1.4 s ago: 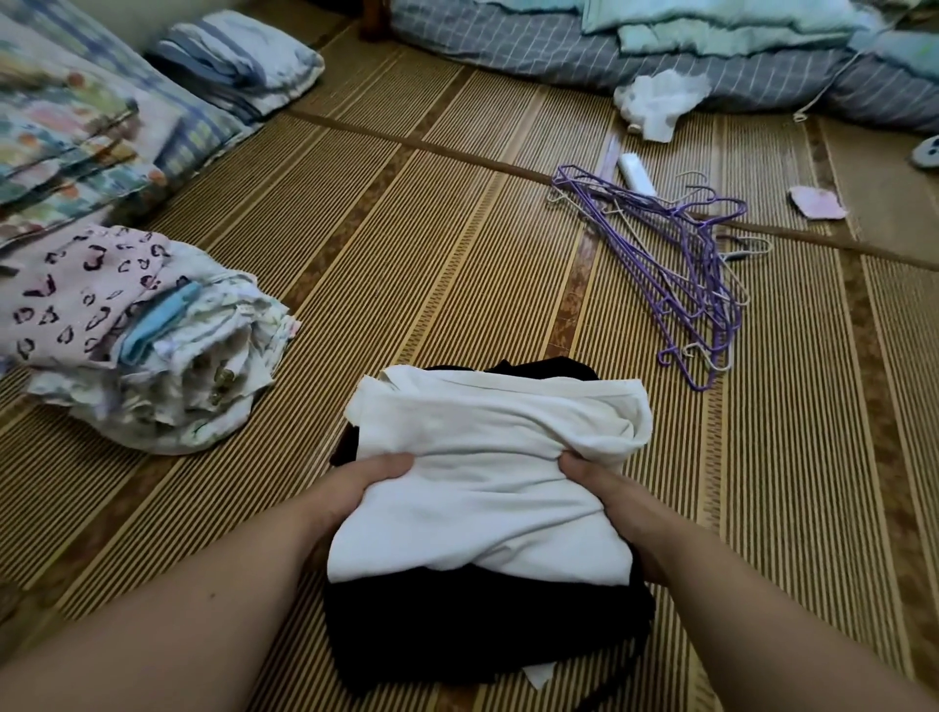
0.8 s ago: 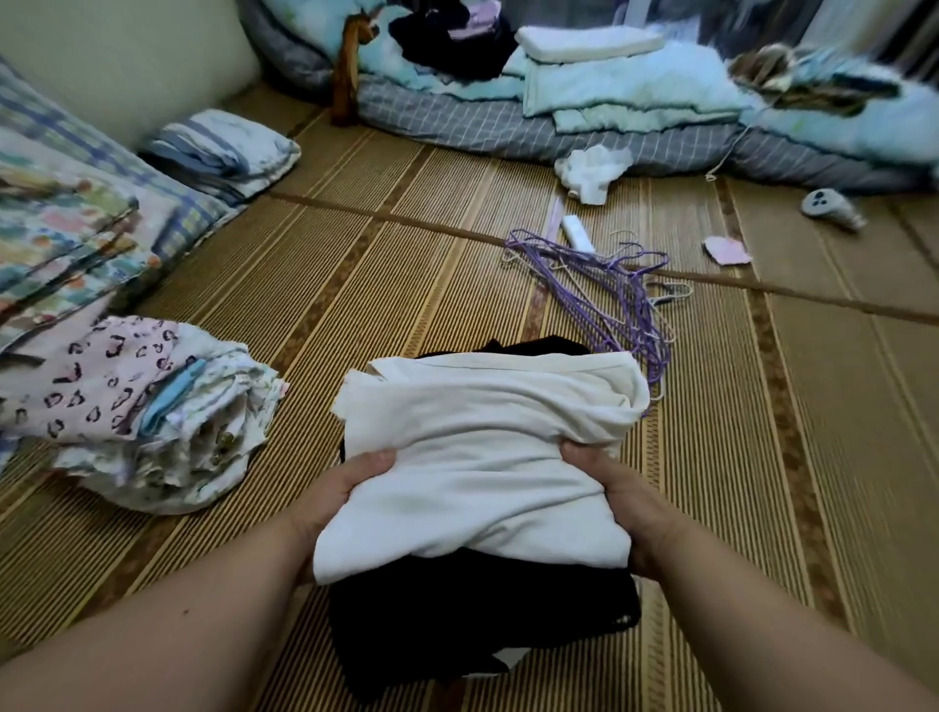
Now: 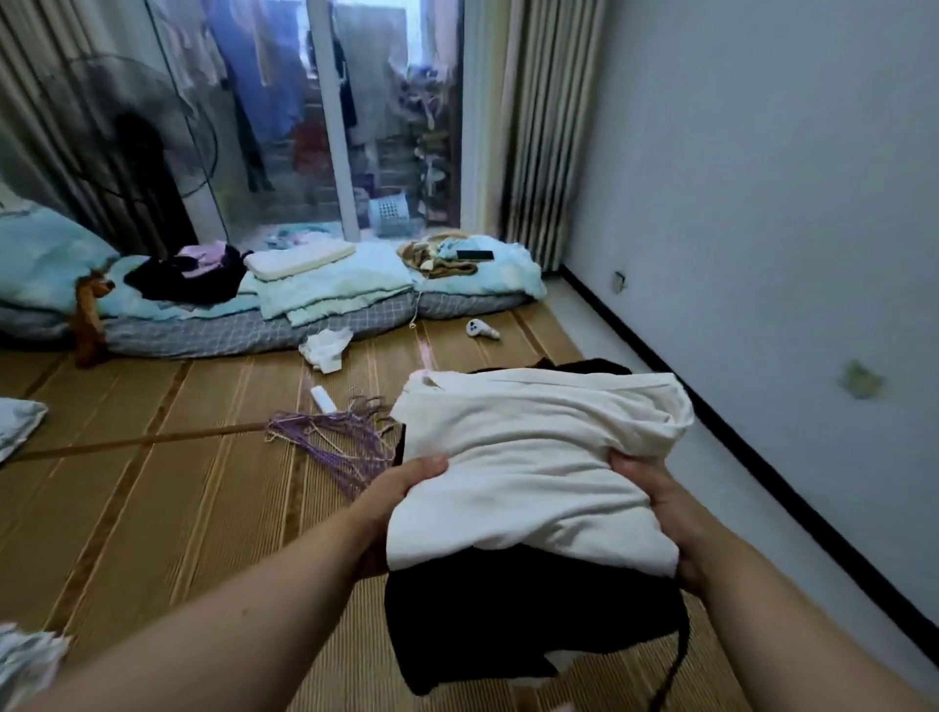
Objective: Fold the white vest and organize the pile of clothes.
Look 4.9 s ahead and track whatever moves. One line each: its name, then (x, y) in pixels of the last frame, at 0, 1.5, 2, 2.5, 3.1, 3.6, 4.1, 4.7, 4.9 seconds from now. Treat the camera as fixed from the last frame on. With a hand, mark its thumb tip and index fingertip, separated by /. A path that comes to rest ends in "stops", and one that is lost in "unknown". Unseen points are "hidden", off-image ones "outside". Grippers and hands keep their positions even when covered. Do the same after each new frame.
stack of folded white vest and dark clothes: (537, 514) (866, 361) (813, 335) (653, 287) (555, 308) (543, 351) (547, 342) (609, 267) (609, 267)
left hand: (449, 469)/(469, 480) (839, 350)/(836, 356) (786, 333)/(781, 339) (641, 284)/(625, 298) (559, 311)/(539, 327) (542, 359)/(525, 386) (560, 349)/(531, 347) (587, 290)/(563, 287) (679, 305)/(666, 318)
right hand: (607, 454)/(584, 444) (910, 305)/(849, 332) (822, 289)/(799, 309) (648, 253)/(631, 267) (537, 292)/(540, 297) (535, 337)/(517, 333) (548, 342)/(520, 332) (583, 291)/(557, 284) (661, 296)/(645, 303)

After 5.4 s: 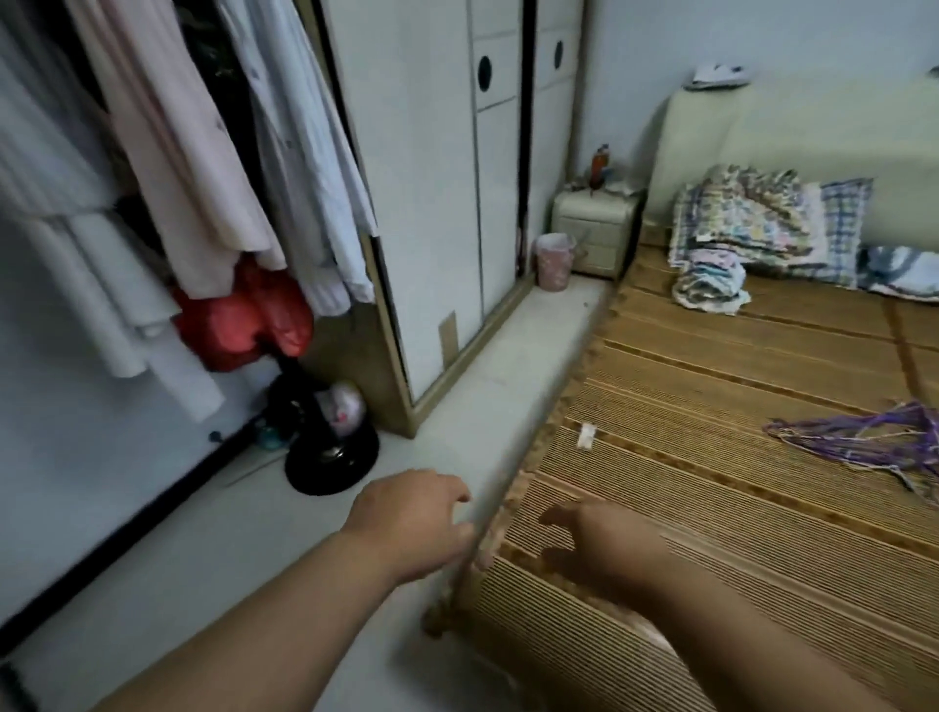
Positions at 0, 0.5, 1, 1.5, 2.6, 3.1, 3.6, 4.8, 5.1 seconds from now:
stack of small clothes with pink leopard-print top: (712, 280) (712, 280) (712, 280) (712, 280) (712, 280) (707, 283) (697, 310) (731, 257) (733, 212)
left hand: (475, 519)/(471, 485) (367, 392)/(372, 351) (449, 279)/(459, 266) (528, 220)/(538, 214) (679, 202)/(691, 206) (707, 253)/(730, 250) (703, 279)/(722, 282) (735, 216)/(753, 227) (739, 169)/(752, 179)
right hand: (533, 552)/(525, 513) (406, 394)/(410, 378) (461, 290)/(470, 283) (532, 228)/(541, 225) (683, 212)/(694, 216) (711, 253)/(735, 265) (703, 281)/(729, 303) (735, 227)/(746, 235) (734, 173)/(742, 174)

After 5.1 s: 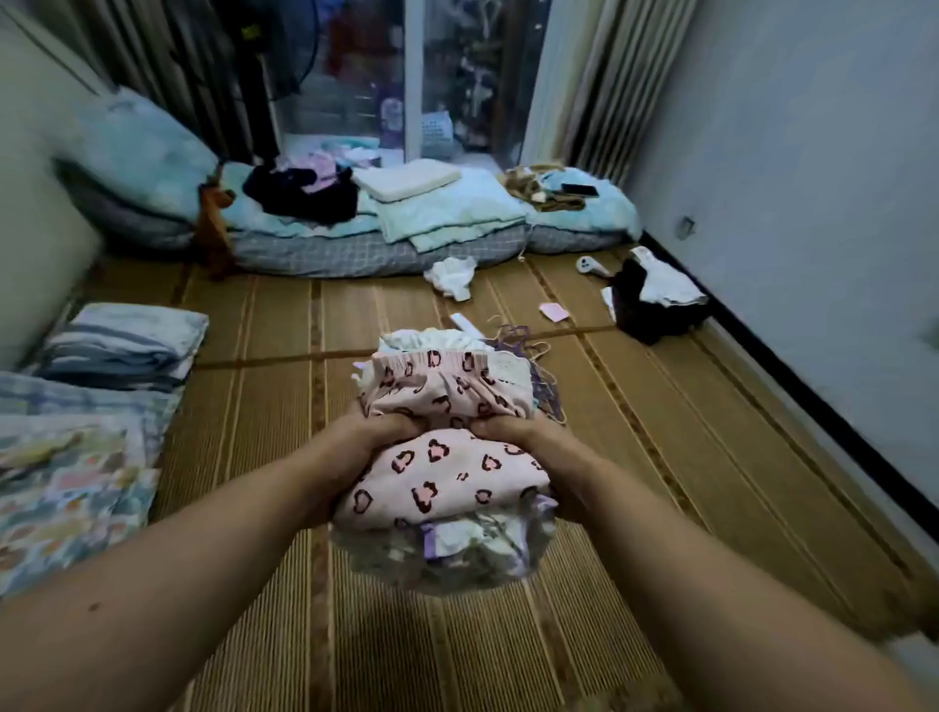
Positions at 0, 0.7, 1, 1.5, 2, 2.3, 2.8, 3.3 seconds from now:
stack of small clothes with pink leopard-print top: (446, 461) outside outside outside outside outside (901, 285) (759, 289)
left hand: (422, 434)/(429, 409) outside outside outside outside outside outside/(909, 251) (795, 258)/(752, 260)
right hand: (472, 435)/(460, 420) outside outside outside outside outside outside/(919, 260) (794, 260)/(771, 265)

